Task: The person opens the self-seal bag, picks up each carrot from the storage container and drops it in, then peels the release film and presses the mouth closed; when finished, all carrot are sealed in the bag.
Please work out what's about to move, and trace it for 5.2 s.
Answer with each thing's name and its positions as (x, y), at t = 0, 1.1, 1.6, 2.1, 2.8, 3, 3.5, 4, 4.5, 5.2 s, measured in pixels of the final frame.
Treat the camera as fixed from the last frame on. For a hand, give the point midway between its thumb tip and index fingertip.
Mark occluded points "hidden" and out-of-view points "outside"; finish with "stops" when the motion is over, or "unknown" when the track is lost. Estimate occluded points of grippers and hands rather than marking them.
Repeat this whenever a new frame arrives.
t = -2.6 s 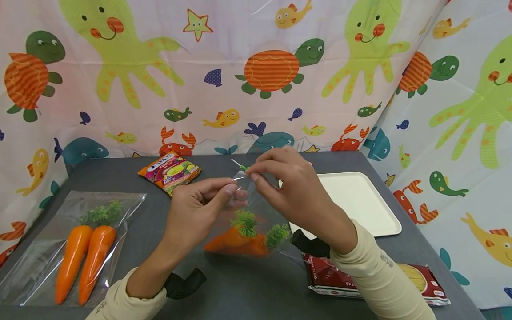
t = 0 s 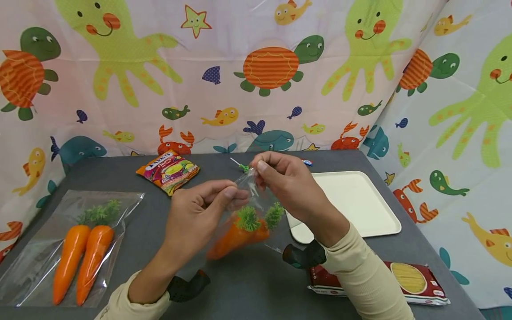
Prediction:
clear self-seal bag with two carrots: (240, 222) (231, 217) (226, 220) (220, 221) (201, 222) (195, 222) (182, 219) (178, 217) (164, 218) (177, 218)
thin clear release film strip: hidden (261, 168) (257, 180) (266, 178) (268, 178) (270, 178) (272, 178) (279, 178) (287, 187) (254, 230)
left hand: (240, 190) (212, 179) (205, 178) (196, 176) (168, 172) (159, 173) (134, 169) (124, 168) (110, 162) (133, 165)
right hand: (258, 166) (270, 159) (271, 180) (281, 182) (288, 178) (292, 178) (300, 179) (311, 178) (310, 186) (276, 224)

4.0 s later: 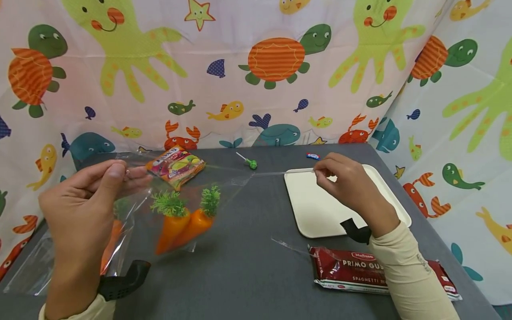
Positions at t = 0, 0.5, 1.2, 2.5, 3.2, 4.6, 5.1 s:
clear self-seal bag with two carrots: (184, 212) (170, 213) (183, 213) (201, 214) (209, 213) (240, 216) (240, 217)
thin clear release film strip: (285, 172) (293, 182) (260, 225) (261, 231) (261, 231) hidden hidden
left hand: (130, 163) (116, 158) (139, 161) (175, 163) (182, 167) (184, 166) (189, 179)
right hand: (317, 173) (317, 181) (282, 219) (265, 193) (262, 195) (286, 179) (284, 178)

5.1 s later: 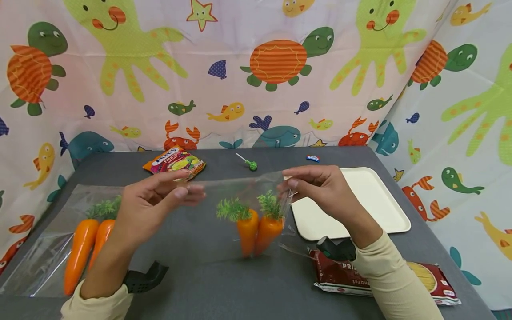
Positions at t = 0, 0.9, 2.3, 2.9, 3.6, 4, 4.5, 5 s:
clear self-seal bag with two carrots: (242, 220) (240, 221) (238, 221) (238, 221) (226, 227) (212, 234) (195, 237) (178, 243)
left hand: (191, 182) (188, 186) (186, 186) (199, 184) (199, 190) (189, 191) (175, 189) (163, 188)
right hand: (286, 181) (289, 182) (285, 177) (277, 187) (258, 191) (246, 195) (227, 197) (216, 201)

